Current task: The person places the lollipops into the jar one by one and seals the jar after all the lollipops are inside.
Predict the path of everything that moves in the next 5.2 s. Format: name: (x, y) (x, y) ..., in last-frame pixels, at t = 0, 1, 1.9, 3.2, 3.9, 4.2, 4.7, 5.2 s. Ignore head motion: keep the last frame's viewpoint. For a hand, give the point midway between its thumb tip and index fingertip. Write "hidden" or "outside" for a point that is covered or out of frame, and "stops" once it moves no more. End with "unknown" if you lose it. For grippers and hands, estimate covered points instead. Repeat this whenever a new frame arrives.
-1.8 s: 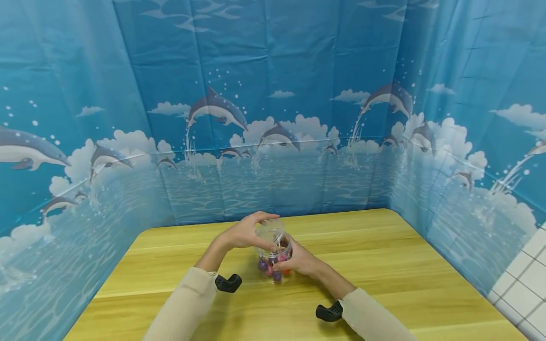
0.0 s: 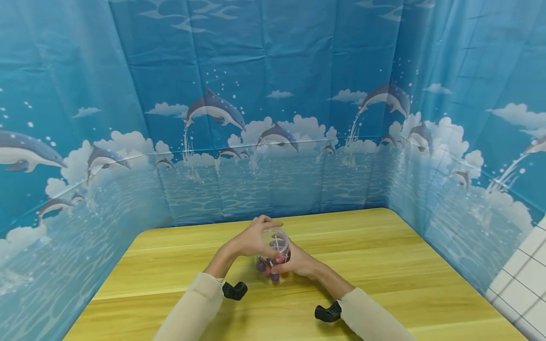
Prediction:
left hand: (292, 240) (292, 240) (288, 238) (279, 239) (277, 237) stops

